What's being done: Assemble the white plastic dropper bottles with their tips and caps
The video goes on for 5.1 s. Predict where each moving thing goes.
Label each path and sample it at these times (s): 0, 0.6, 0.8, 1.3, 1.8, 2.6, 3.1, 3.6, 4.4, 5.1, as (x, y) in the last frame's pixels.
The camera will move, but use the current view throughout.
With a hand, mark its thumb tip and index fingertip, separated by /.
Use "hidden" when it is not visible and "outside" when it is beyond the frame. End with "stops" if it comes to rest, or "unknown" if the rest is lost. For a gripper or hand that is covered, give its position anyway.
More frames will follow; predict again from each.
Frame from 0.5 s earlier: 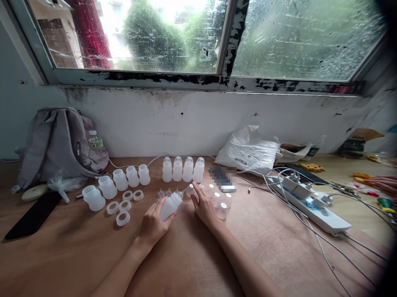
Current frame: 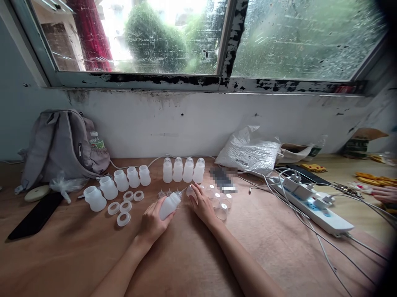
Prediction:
white plastic bottle: (167, 207) (170, 208) (172, 210) (173, 213) (173, 217) (178, 214) (181, 216) (183, 219) (156, 174) (157, 173)
white collar with clear tip: (176, 197) (178, 199) (180, 202) (182, 204) (182, 208) (184, 204) (182, 205) (183, 205) (155, 165) (156, 165)
clear plastic cap: (190, 191) (194, 192) (188, 198) (186, 201) (186, 204) (186, 200) (183, 201) (184, 202) (154, 161) (156, 162)
left hand: (172, 212)/(167, 197) (173, 214)/(169, 199) (174, 216)/(171, 200) (175, 219)/(173, 202) (174, 221)/(174, 205) (178, 221)/(178, 200) (186, 223)/(177, 206) (185, 206)/(184, 195) (158, 162)/(154, 159) (158, 163)/(155, 158)
right hand: (193, 196)/(190, 184) (199, 191)/(199, 188) (193, 197)/(193, 194) (189, 201)/(190, 198) (188, 204)/(190, 206) (187, 209)/(186, 197) (194, 200)/(189, 195) (199, 196)/(194, 193) (199, 194)/(195, 192) (195, 196)/(191, 195)

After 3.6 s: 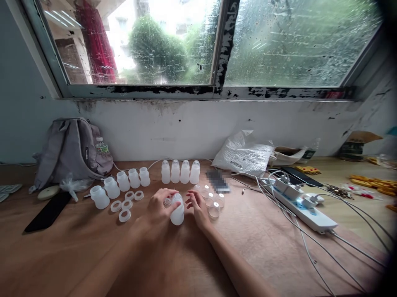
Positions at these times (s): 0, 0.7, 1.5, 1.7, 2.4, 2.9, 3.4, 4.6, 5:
white plastic bottle: (177, 214) (154, 175) stops
white collar with clear tip: (177, 202) (154, 167) stops
clear plastic cap: (177, 198) (153, 163) stops
white plastic collar ring: (139, 196) (139, 196) (139, 196) (139, 196) hidden hidden (165, 204) (169, 211) (173, 209)
clear silicone tip: (167, 201) (167, 201) (167, 201) (167, 201) (167, 201) (167, 200) (171, 214) (170, 212) (173, 209)
left hand: (178, 202)/(178, 193) (156, 164)/(153, 162) (157, 165)/(154, 160) (156, 167)/(154, 159) (144, 197)/(143, 194) (152, 198)/(152, 198) (166, 209)/(167, 201) (173, 218)/(173, 206) (170, 209)/(171, 207)
right hand: (192, 194)/(188, 192) (192, 193)/(189, 192) (189, 195)/(186, 194) (189, 195)/(185, 195) (176, 204)/(174, 203) (169, 203)/(169, 200) (174, 210)/(173, 205) (173, 207)/(173, 210) (177, 202)/(175, 200)

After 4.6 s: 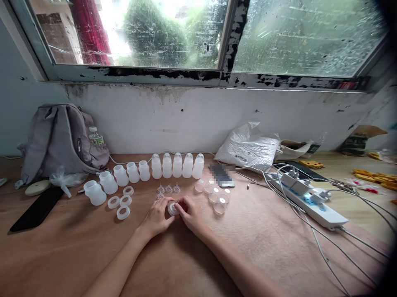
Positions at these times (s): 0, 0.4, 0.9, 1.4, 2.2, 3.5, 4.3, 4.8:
white plastic bottle: (144, 171) (144, 171) (144, 171) (144, 171) (144, 171) (145, 170) (164, 205) (168, 203)
white plastic collar ring: (172, 208) (176, 206) (174, 207) (180, 208) (175, 210) (175, 198) (180, 193) (180, 194)
clear silicone tip: (173, 209) (176, 205) (174, 206) (180, 207) (175, 209) (175, 194) (180, 189) (184, 194)
left hand: (176, 215)/(176, 203) (174, 205)/(174, 204) (173, 205)/(174, 205) (178, 214)/(179, 208) (172, 208)/(174, 206) (155, 178)/(152, 170) (164, 199)/(166, 195) (172, 209)/(170, 191)
right hand: (177, 204)/(176, 207) (181, 198)/(179, 196) (177, 205)/(176, 204) (181, 208)/(182, 204) (178, 207)/(177, 208) (180, 202)/(182, 205) (186, 197)/(186, 199) (189, 194)/(188, 194)

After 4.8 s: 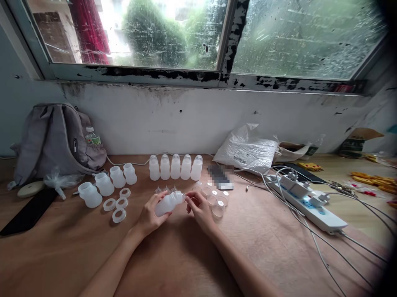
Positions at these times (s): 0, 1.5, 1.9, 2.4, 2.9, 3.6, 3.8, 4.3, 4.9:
white plastic bottle: (165, 205) (168, 219) (169, 219) (171, 212) (169, 209) (167, 208) (165, 207) (168, 212) (169, 215)
white plastic collar ring: (177, 197) (181, 206) (181, 204) (182, 204) (179, 200) (177, 201) (176, 200) (181, 205) (182, 207)
clear silicone tip: (182, 196) (186, 202) (185, 200) (186, 200) (183, 197) (182, 198) (181, 197) (187, 202) (188, 204)
clear plastic cap: (218, 210) (218, 210) (218, 210) (218, 210) (218, 210) (208, 200) (193, 190) (187, 203) (187, 205)
left hand: (169, 212)/(168, 194) (174, 211)/(179, 207) (175, 212)/(180, 211) (179, 220)/(179, 207) (173, 214)/(171, 196) (170, 214)/(168, 197) (169, 214)/(166, 199) (171, 218)/(171, 203) (171, 221)/(170, 207)
right hand: (187, 197)/(186, 197) (186, 202)/(180, 196) (184, 205)/(178, 198) (183, 205)/(180, 196) (187, 201)/(186, 198) (207, 196)/(208, 193) (201, 192)/(198, 184) (194, 201)/(191, 194) (193, 205)/(190, 199)

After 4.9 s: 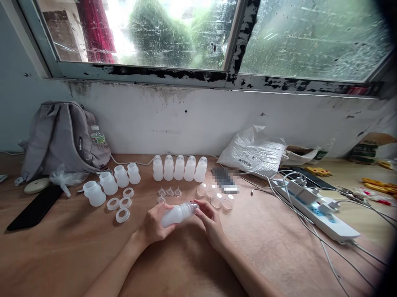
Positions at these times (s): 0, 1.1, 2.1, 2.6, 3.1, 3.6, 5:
white plastic bottle: (172, 217) (180, 216) (178, 211) (166, 193) (146, 170) stops
white plastic collar ring: (186, 210) (191, 206) (178, 199) (162, 179) (144, 162) stops
clear silicone tip: (192, 207) (196, 202) (178, 194) (160, 175) (144, 158) stops
clear plastic cap: (191, 208) (195, 203) (179, 196) (162, 176) (144, 158) stops
left hand: (175, 224)/(174, 209) (181, 223)/(183, 203) (181, 217)/(172, 195) (166, 181)/(162, 174) (147, 162)/(144, 157) (146, 163)/(144, 155) (132, 216)/(135, 206)
right hand: (197, 208)/(194, 201) (201, 204)/(199, 192) (200, 203)/(197, 196) (200, 203)/(196, 197) (197, 203)/(194, 197) (196, 203)/(193, 198) (180, 207)/(175, 202)

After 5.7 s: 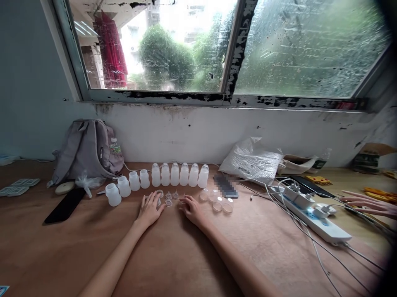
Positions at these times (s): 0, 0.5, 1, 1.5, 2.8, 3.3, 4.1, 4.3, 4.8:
white plastic collar ring: hidden (158, 201) (174, 207) (180, 210) (184, 207) (182, 206) (187, 208) (186, 208) (179, 205)
clear silicone tip: (182, 199) (178, 210) (179, 214) (180, 211) (183, 209) (182, 208) (187, 210) (185, 210) (179, 205)
left hand: (163, 204)/(161, 194) (160, 207)/(159, 200) (175, 210)/(174, 201) (182, 215)/(184, 204) (180, 212)/(182, 205) (181, 208)/(182, 205) (184, 216)/(187, 206) (181, 212)/(185, 206) (177, 206)/(179, 202)
right hand: (184, 205)/(179, 201) (183, 215)/(176, 212) (190, 204)/(185, 198) (190, 202)/(187, 198) (186, 200)/(184, 204) (184, 206)/(182, 205) (189, 211)/(188, 208) (187, 210)/(186, 208) (186, 204)/(182, 206)

